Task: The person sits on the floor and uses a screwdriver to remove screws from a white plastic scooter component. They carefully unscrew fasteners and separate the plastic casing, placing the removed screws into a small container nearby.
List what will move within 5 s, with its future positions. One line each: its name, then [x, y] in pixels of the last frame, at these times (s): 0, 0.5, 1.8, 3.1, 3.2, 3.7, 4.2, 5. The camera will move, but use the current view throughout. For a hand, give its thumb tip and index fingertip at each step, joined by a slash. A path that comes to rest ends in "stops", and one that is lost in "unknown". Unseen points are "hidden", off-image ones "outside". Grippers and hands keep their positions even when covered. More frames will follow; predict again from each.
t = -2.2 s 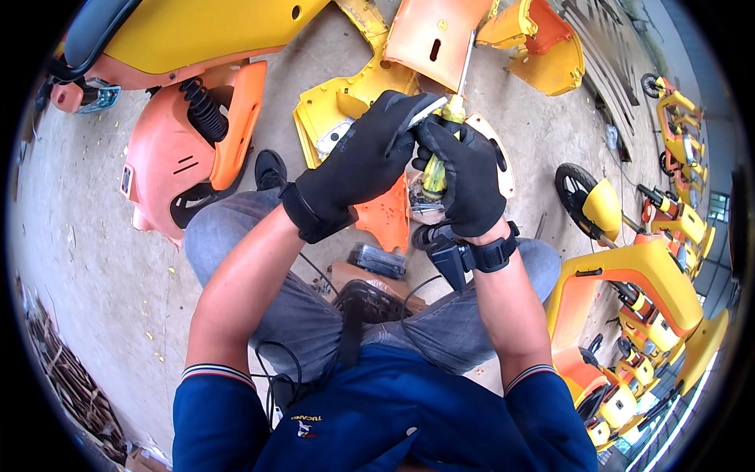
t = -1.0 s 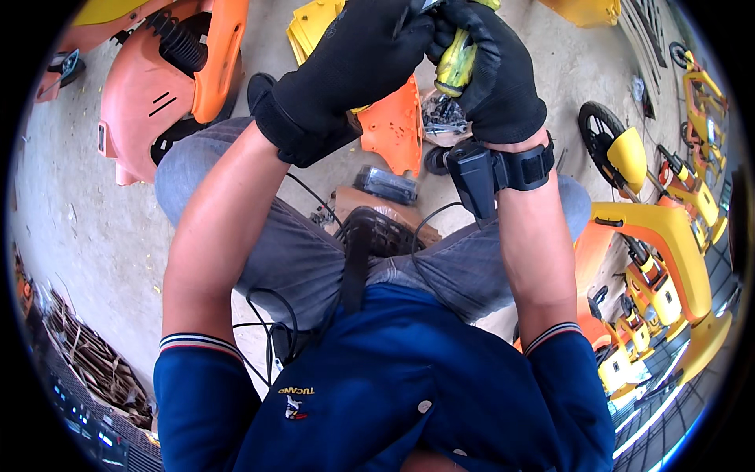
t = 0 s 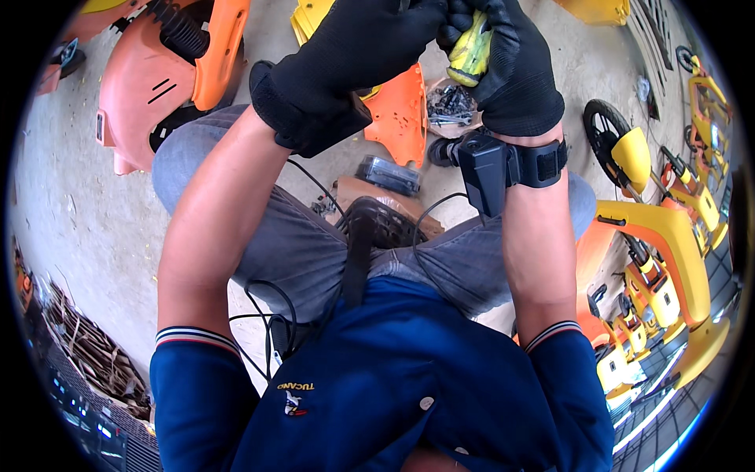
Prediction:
yellow-handled screwdriver: [481, 18] [486, 18] [510, 12] [379, 67] [376, 64] [345, 59] [364, 73] [432, 29]
white oval plastic lamp housing: [339, 39] [339, 39] [339, 39] [339, 39] [339, 39] [339, 39] [349, 51] [399, 12]
left hand: [436, 6]/outside [443, 6]/outside outside outside outside outside outside outside
right hand: outside outside [477, 15]/[467, 11] [364, 69]/[362, 68] [359, 70]/[357, 65] [330, 66]/[332, 63] [351, 75]/[357, 73] [412, 35]/[408, 25]

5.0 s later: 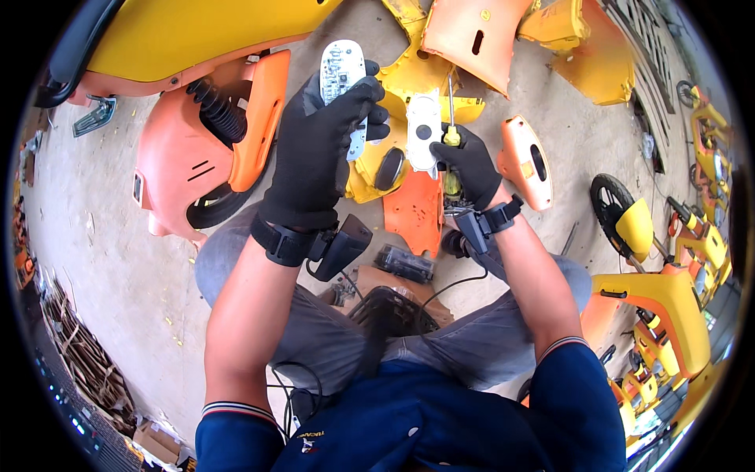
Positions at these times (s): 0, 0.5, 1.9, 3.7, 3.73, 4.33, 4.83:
yellow-handled screwdriver: [452, 139] [518, 155] [508, 158] [487, 164] [487, 164] [472, 171] [479, 167]
oval LED circuit board with clear lens: [347, 100] [408, 124] [429, 137] [449, 158] [450, 157] [445, 166] [440, 162]
white oval plastic lamp housing: [423, 132] [531, 157] [540, 164] [519, 175] [519, 174] [518, 178] [520, 180]
left hand: [363, 90]/[369, 72] [376, 76]/[433, 97] [424, 125]/[429, 117] [444, 156]/[436, 119] [444, 156]/[435, 119] [454, 165]/[448, 131] [428, 129]/[415, 100]
right hand: [434, 146]/[430, 134] [493, 162]/[490, 146] [485, 168]/[483, 152] [465, 174]/[461, 157] [465, 174]/[461, 158] [449, 182]/[453, 172] [458, 177]/[454, 165]

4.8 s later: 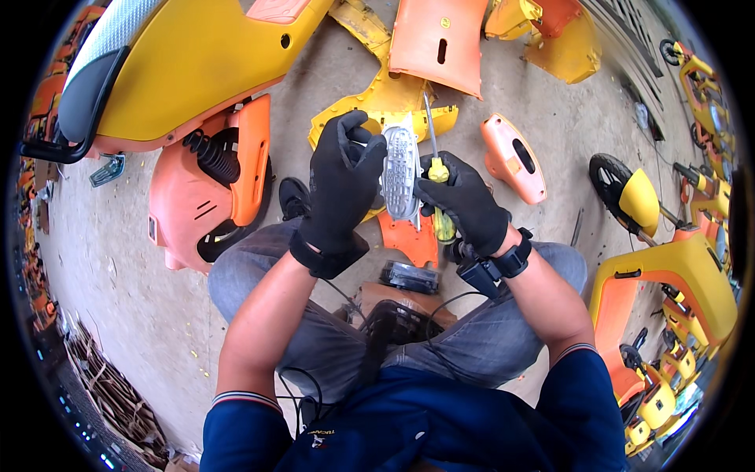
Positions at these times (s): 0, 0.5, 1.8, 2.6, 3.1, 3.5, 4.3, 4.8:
yellow-handled screwdriver: [438, 170] [445, 163] [450, 161] [459, 157] [460, 157] [452, 162] stops
oval LED circuit board with clear lens: [399, 172] [406, 164] [410, 159] [398, 155] [394, 153] [397, 158] [410, 159] [409, 159]
white oval plastic lamp housing: [409, 169] [410, 163] [414, 158] [423, 156] [422, 155] [418, 159] [424, 159] [411, 158]
left hand: [382, 145]/[367, 122] [381, 142]/[372, 131] [422, 172]/[399, 138] [386, 151]/[399, 140] [382, 148]/[397, 137] [386, 162]/[402, 140] [407, 185]/[403, 135] [404, 157]/[399, 137]
right hand: [418, 183]/[416, 173] [427, 175]/[419, 159] [430, 174]/[425, 162] [433, 169]/[434, 158] [435, 168]/[435, 158] [425, 176]/[431, 163] [427, 176]/[426, 161] [432, 170]/[423, 155]

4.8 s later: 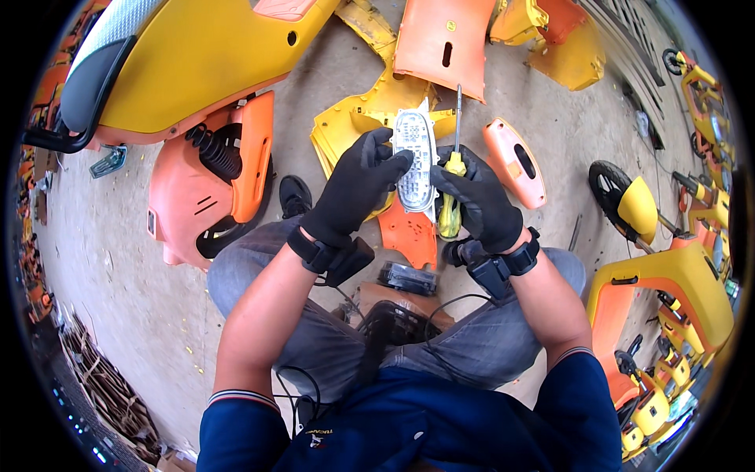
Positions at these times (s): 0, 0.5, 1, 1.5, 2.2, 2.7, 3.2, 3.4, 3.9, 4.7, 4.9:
left hand: [408, 158]/[403, 138] [403, 155]/[412, 151] [406, 158]/[414, 151] [408, 157]/[410, 160] [403, 156]/[412, 154] [407, 160]/[413, 156] [403, 156]/[409, 151] [403, 153]/[407, 151] [407, 157]/[407, 155] [412, 169]/[413, 155] [415, 174]/[418, 158]

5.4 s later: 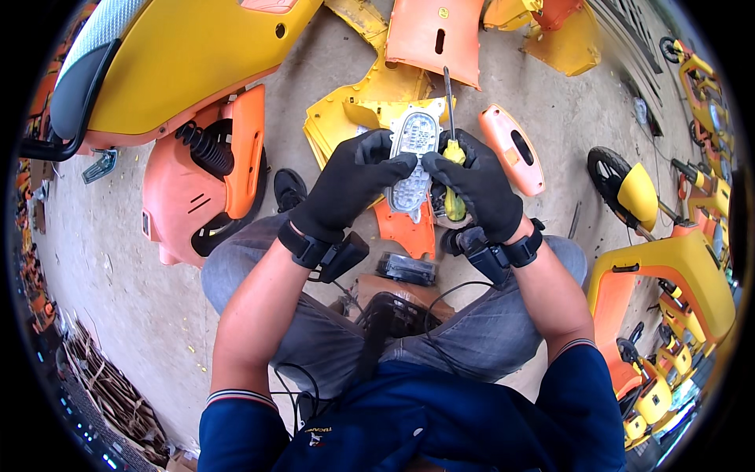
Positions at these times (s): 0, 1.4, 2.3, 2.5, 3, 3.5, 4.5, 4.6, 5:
yellow-handled screwdriver: [453, 150] [466, 143] [460, 147] [465, 137] [457, 160] [416, 216] hidden hidden hidden
oval LED circuit board with clear lens: [414, 162] [391, 157] [408, 178] [383, 147] [365, 128] [369, 129] [376, 140] stops
white oval plastic lamp housing: [415, 160] [393, 157] [409, 177] [383, 146] [365, 129] [369, 129] [376, 139] stops
left hand: [407, 167]/[412, 147] [399, 146]/[418, 140] [415, 176]/[425, 162] [390, 137]/[407, 131] [364, 117]/[386, 106] [371, 124]/[388, 113] [380, 132]/[394, 131] stops
right hand: [429, 159]/[426, 150] [445, 142]/[438, 140] [432, 155]/[434, 150] [454, 134]/[439, 129] [445, 147]/[438, 144] [402, 196]/[401, 203] [405, 223]/[409, 223] stops

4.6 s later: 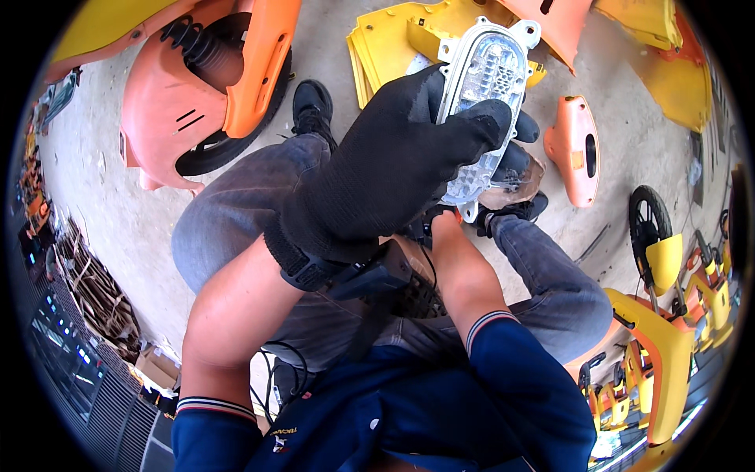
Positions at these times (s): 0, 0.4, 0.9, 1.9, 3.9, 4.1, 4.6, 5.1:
oval LED circuit board with clear lens: [480, 117] [482, 113] [477, 118] [495, 158] [495, 127] [486, 124] [488, 119] [488, 117]
white oval plastic lamp housing: [480, 116] [482, 112] [477, 116] [498, 156] [495, 128] [486, 126] [488, 120] [488, 118]
left hand: [499, 117]/[510, 116] [497, 121]/[505, 107] [494, 122]/[509, 95] [503, 173]/[520, 138] [518, 111]/[540, 104] [516, 112]/[523, 98] [492, 147]/[511, 106] [487, 152]/[512, 122]
right hand: [435, 175]/[440, 175] [437, 173]/[440, 174] [442, 145]/[439, 140] [565, 158]/[555, 155] [442, 186]/[443, 189] [446, 181]/[447, 184] [442, 179]/[445, 180] [438, 179]/[441, 182]

